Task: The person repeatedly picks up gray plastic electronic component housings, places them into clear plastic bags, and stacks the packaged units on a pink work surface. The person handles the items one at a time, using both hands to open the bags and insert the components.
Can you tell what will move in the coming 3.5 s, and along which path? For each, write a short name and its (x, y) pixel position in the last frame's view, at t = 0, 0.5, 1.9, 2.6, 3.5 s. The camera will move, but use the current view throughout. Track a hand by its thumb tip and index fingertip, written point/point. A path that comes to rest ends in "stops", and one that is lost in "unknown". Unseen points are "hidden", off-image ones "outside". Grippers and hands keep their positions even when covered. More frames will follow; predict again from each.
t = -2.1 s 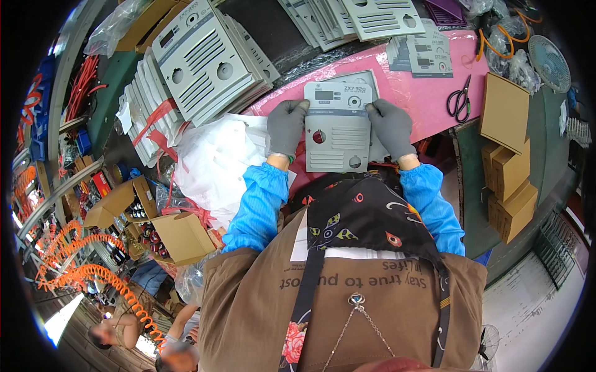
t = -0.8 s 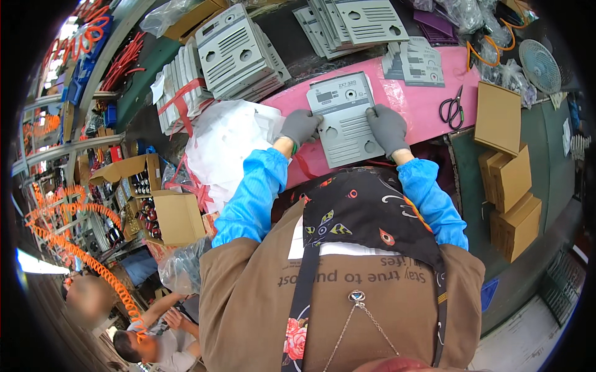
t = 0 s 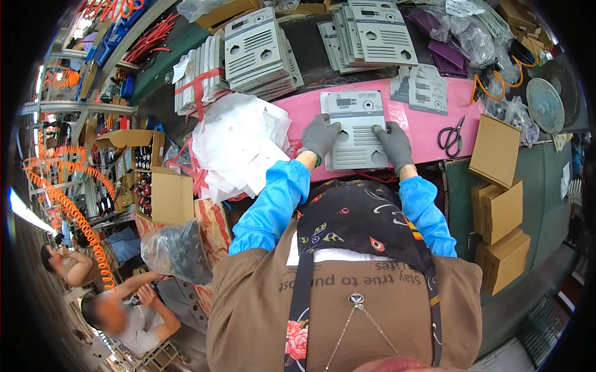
gray vented panel: (358, 130) (352, 136) (377, 32) stops
gray printed label: (428, 88) (428, 88) (361, 151) (355, 107) (368, 131)
white backing paper: hidden hidden hidden (334, 134) (227, 133)
left hand: (336, 126)/(324, 117) (322, 105)/(346, 118) (361, 139)/(355, 132) (309, 136)/(317, 131) (217, 113)/(208, 115)
right hand: (376, 129)/(385, 130) (388, 131)/(380, 118) (370, 147)/(363, 121) (368, 102)/(364, 107) (367, 124)/(373, 119)

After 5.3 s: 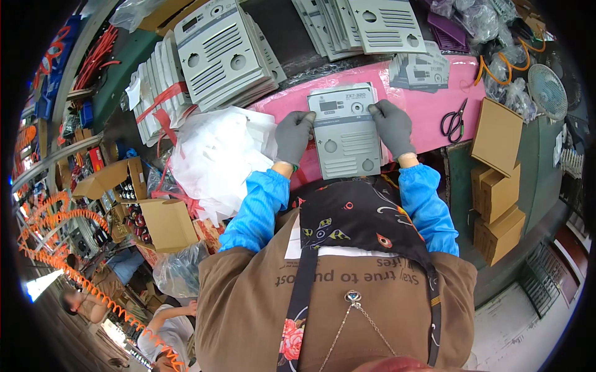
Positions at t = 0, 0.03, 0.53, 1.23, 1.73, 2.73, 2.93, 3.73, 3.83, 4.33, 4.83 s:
gray vented panel: (346, 133) (346, 133) (346, 133) (346, 132) (347, 132) (412, 31) (385, 4) (378, 9) stops
gray printed label: (427, 70) (427, 70) (427, 70) (427, 70) (427, 70) (427, 70) (427, 70) (435, 69) (433, 72) (434, 150) (419, 161)
left hand: (313, 114)/(312, 118) (313, 114)/(312, 118) (314, 115)/(311, 119) (316, 115)/(308, 119) (321, 117)/(303, 118) (373, 100)/(357, 89) (331, 142)/(326, 135) (340, 159)/(332, 149) (359, 155)/(350, 139) (314, 136)/(309, 134) (352, 134)/(350, 131)

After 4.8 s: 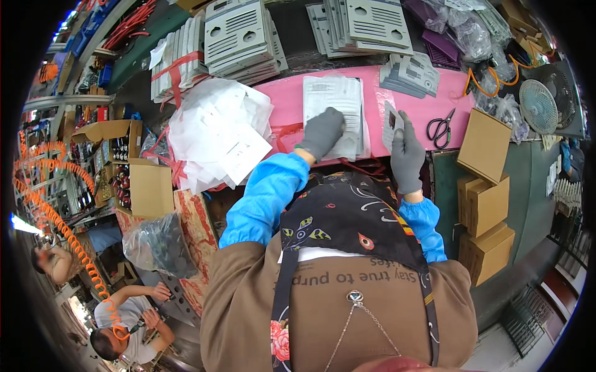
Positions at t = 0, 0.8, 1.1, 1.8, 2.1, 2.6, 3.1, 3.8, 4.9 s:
gray printed label: (392, 126) (394, 136) (392, 133) (313, 183) (303, 186) (313, 156) (330, 118) (379, 124) (443, 151)
translucent white foam sheet: (332, 113) (332, 114) (277, 112) (273, 108) stops
white backing paper: hidden hidden hidden hidden hidden (341, 99) (340, 117) (204, 127) hidden
left hand: (339, 126)/(337, 123) (348, 129)/(346, 125) (254, 110)/(248, 107) (343, 121)/(335, 118) (334, 119)/(326, 117) (344, 112)/(339, 113) (315, 107)/(310, 113) (176, 122)/(164, 121) (392, 119)/(388, 128)
right hand: (400, 131)/(401, 113) (400, 137)/(404, 119) (397, 135)/(399, 118) (357, 125)/(347, 100) (351, 124)/(338, 100) (361, 101)/(344, 87) (363, 86)/(371, 84) (402, 112)/(403, 106) (426, 158)/(424, 137)

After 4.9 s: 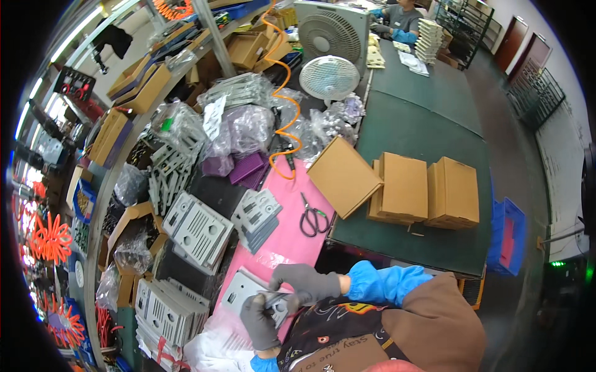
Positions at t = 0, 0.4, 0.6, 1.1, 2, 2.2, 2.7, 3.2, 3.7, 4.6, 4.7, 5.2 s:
gray vented panel: (246, 296) (246, 296) (246, 296) (246, 296) (246, 296) (246, 296) (246, 296) (246, 296) (246, 296) (246, 296) (246, 296) (267, 292)
gray printed label: (277, 305) (269, 282) (285, 276) (238, 301) (243, 291) (241, 288) (245, 288) (245, 288) (245, 289) (246, 288) (246, 287) (249, 276)
left hand: (260, 296)/(267, 300) (255, 301)/(261, 305) (274, 298)/(275, 302) (232, 328)/(236, 329) (239, 311)/(241, 312) (235, 305)/(239, 306) (236, 305)/(240, 306) (237, 306)/(241, 307) (238, 306)/(241, 307) (239, 306)/(242, 307) (239, 305)/(242, 307) (239, 291)/(238, 295)
right hand: (287, 306)/(279, 288) (303, 249)/(301, 252) (305, 255)/(302, 261) (254, 278)/(252, 279) (258, 277)/(263, 273) (253, 275)/(259, 271) (257, 275)/(262, 273) (257, 276)/(263, 274) (258, 275)/(264, 274) (257, 275)/(263, 274) (257, 275)/(264, 274) (257, 265)/(264, 255)

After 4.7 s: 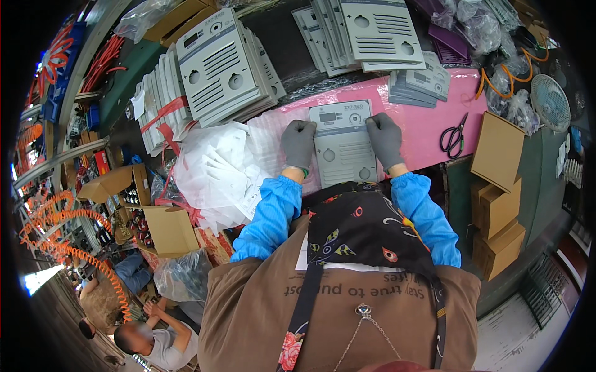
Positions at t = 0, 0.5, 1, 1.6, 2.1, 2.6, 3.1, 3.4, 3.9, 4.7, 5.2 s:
gray vented panel: (345, 146) (350, 138) (352, 131) (377, 23) stops
gray vented panel: hidden hidden hidden (413, 181) (374, 163) (344, 139) (337, 155) (345, 137) (343, 139) (346, 143) (346, 143)
gray printed label: (341, 116) (349, 108) (350, 105) hidden hidden hidden hidden hidden hidden hidden hidden
translucent white foam sheet: (272, 141) (272, 141) (272, 141) (272, 141) (272, 141) (441, 149) (428, 181) (418, 185) (391, 157) (251, 188) (235, 183)
left hand: (312, 125)/(310, 128) (319, 110)/(312, 111) (340, 126)/(330, 122) (382, 221)/(406, 191) (352, 154)/(357, 145) (317, 134)/(316, 118) (325, 135)/(320, 117) (329, 137)/(319, 119) (328, 141)/(301, 120) (254, 177)/(226, 166) (228, 169)/(205, 161)
right hand: (370, 119)/(373, 124) (371, 109)/(383, 107) (373, 123)/(377, 121) (429, 170)/(432, 158) (405, 163)/(410, 146) (434, 153)/(440, 140) (391, 189)/(386, 175) (431, 196)/(434, 181) (400, 172)/(408, 156) (398, 167)/(389, 153) (404, 164)/(396, 156)

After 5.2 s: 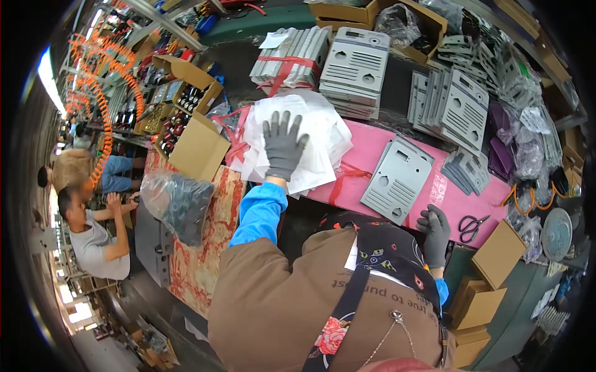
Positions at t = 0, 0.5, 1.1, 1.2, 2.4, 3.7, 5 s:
gray printed label: (472, 168) (472, 168) (470, 160) (471, 160) (424, 207) (431, 202) (408, 210)
white backing paper: hidden hidden hidden hidden hidden (415, 204) (323, 159)
left hand: (303, 134)/(294, 114) (296, 130)/(288, 120) (373, 187)/(377, 167) (373, 190)/(377, 171) (433, 196)/(422, 193) (399, 179)/(410, 178) (408, 194)/(402, 204)
right hand: (434, 213)/(429, 206) (450, 219)/(451, 214) (458, 172)/(458, 168) (456, 170)/(456, 166) (431, 206)/(432, 183) (442, 205)/(443, 204) (420, 225)/(423, 220)

